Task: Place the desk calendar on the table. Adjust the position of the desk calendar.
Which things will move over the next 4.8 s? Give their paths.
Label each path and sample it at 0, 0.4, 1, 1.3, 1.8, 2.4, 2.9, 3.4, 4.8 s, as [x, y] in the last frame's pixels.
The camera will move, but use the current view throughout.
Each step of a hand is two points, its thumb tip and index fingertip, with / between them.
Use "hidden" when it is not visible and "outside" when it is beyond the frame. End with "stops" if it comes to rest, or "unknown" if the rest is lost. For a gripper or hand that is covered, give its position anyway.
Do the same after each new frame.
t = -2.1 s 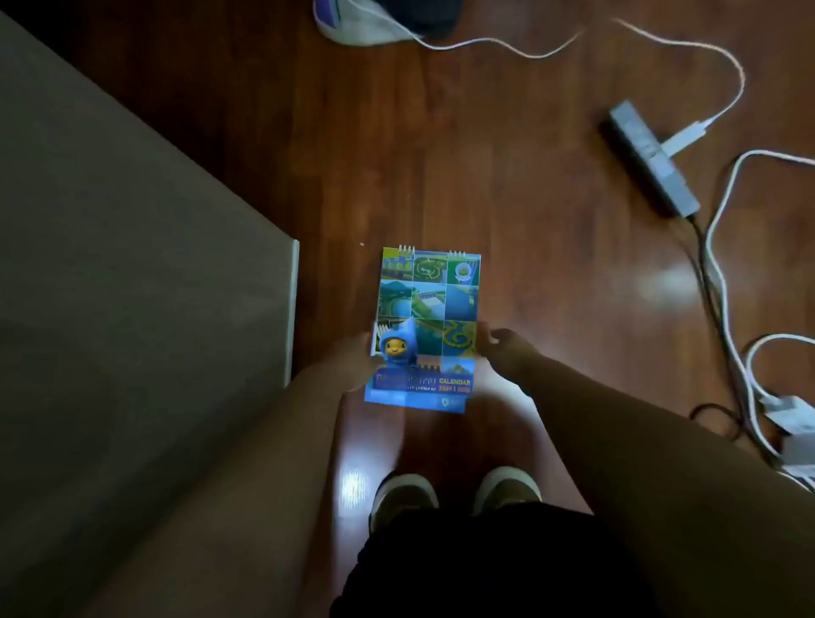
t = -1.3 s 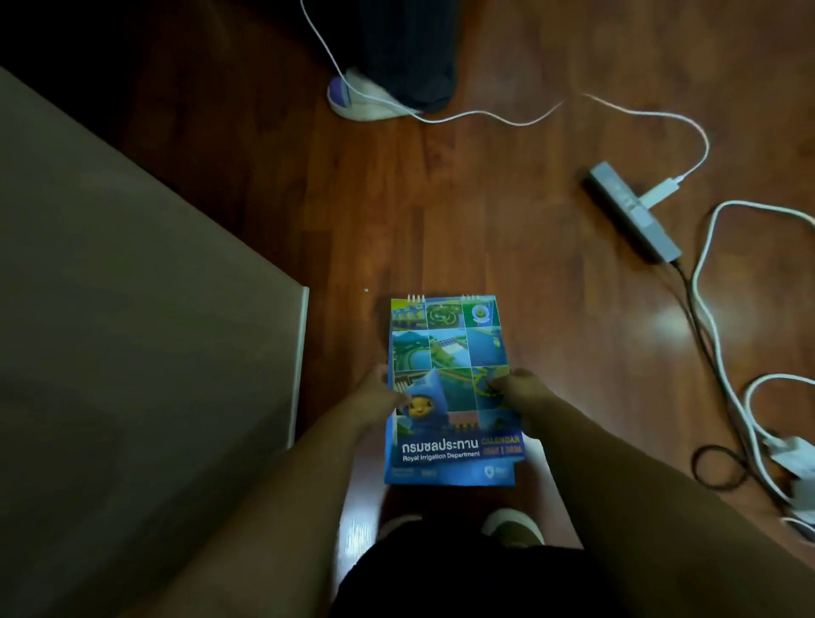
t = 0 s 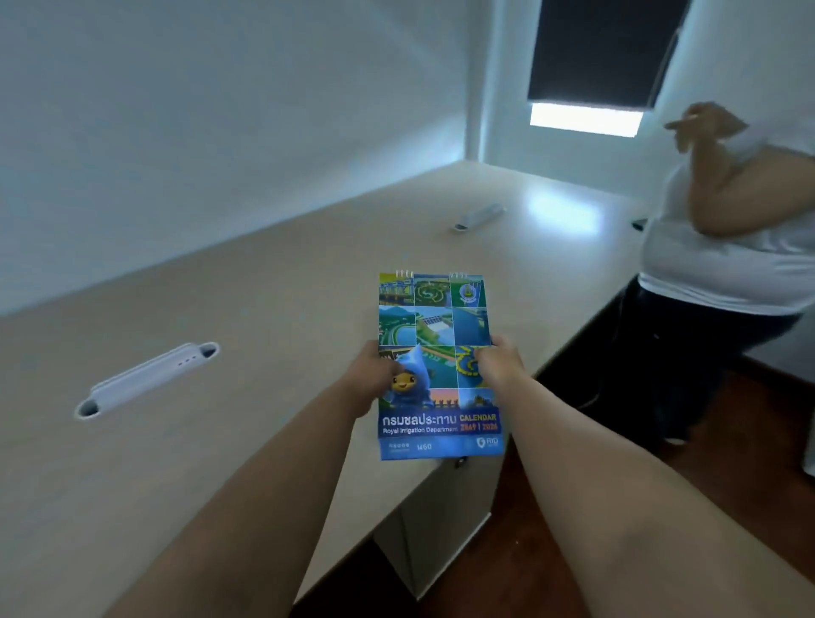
blue spiral-bound desk calendar: [437, 363] [228, 365] [143, 401] [143, 399] [136, 400] [138, 402] [140, 403] [140, 405] [140, 412]
left hand: [399, 375]/[397, 359] [186, 391]/[180, 377] [90, 438]/[86, 431] [82, 442]/[82, 434] [122, 468]/[103, 431] [118, 471]/[94, 447] [117, 465]/[94, 449] [116, 467]/[93, 454] [120, 465]/[90, 463]
right hand: [479, 355]/[471, 343] [277, 343]/[268, 338] [189, 382]/[194, 374] [187, 383]/[207, 373] [205, 415]/[206, 388] [210, 412]/[209, 396] [205, 408]/[212, 397] [209, 407]/[210, 398] [211, 404]/[213, 400]

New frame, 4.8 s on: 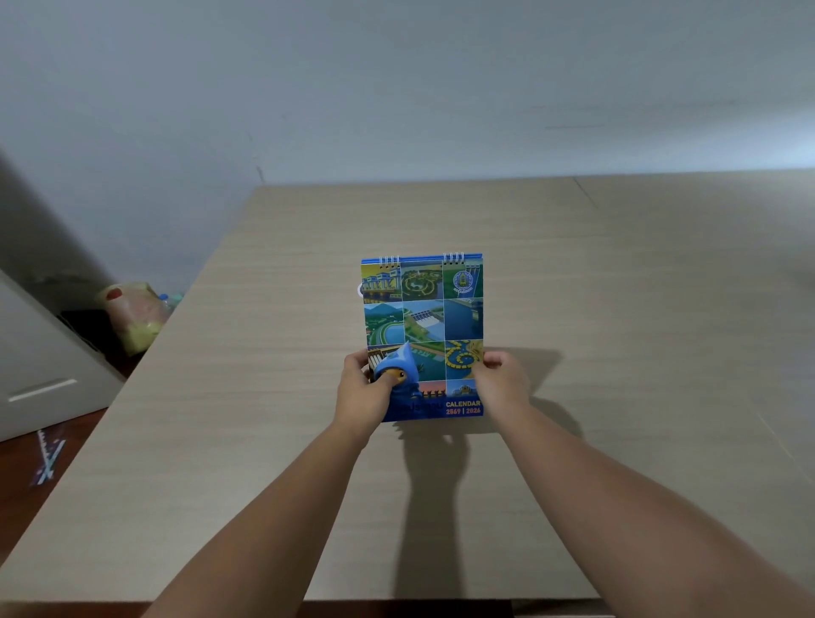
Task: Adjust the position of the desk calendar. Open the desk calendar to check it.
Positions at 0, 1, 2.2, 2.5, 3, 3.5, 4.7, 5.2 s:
blue spiral-bound desk calendar: [424, 338] [423, 339] [432, 321] [428, 306] [426, 289] [433, 292] [438, 328] [438, 334]
left hand: [396, 376]/[376, 357] [393, 376]/[376, 355] [372, 328]/[365, 295] [341, 249]/[342, 235] [387, 276]/[365, 262] [395, 272]/[387, 270] [394, 278]/[404, 293] [383, 291]/[404, 293]
right hand: [480, 365]/[479, 359] [478, 366]/[476, 360] [493, 311]/[489, 288] [486, 211]/[486, 203] [485, 163]/[487, 164] [486, 151]/[481, 157] [469, 318]/[500, 291] [459, 338]/[507, 302]

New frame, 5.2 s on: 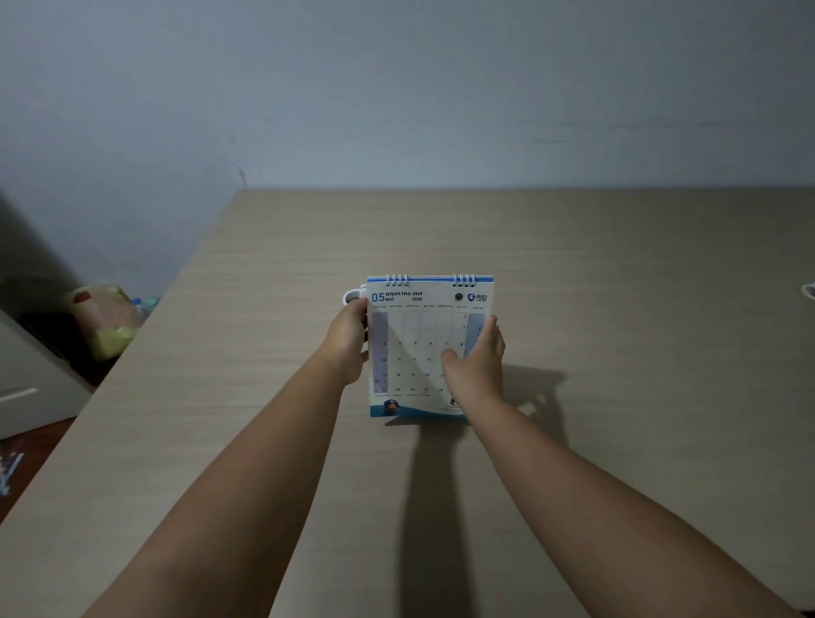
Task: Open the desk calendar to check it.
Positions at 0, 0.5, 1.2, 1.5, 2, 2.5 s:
blue spiral-bound desk calendar: [428, 348] [428, 355] [435, 370] [439, 358] [436, 357] [426, 333]
left hand: [371, 304]/[393, 306] [370, 309]/[399, 314] [375, 301]/[398, 318] [375, 300]/[402, 318] [372, 296]/[402, 317] [371, 257]/[392, 279]
right hand: [449, 353]/[497, 315] [456, 355]/[499, 315] [486, 349]/[485, 347] [531, 231]/[508, 246] [489, 280]/[489, 302] [477, 251]/[474, 276]

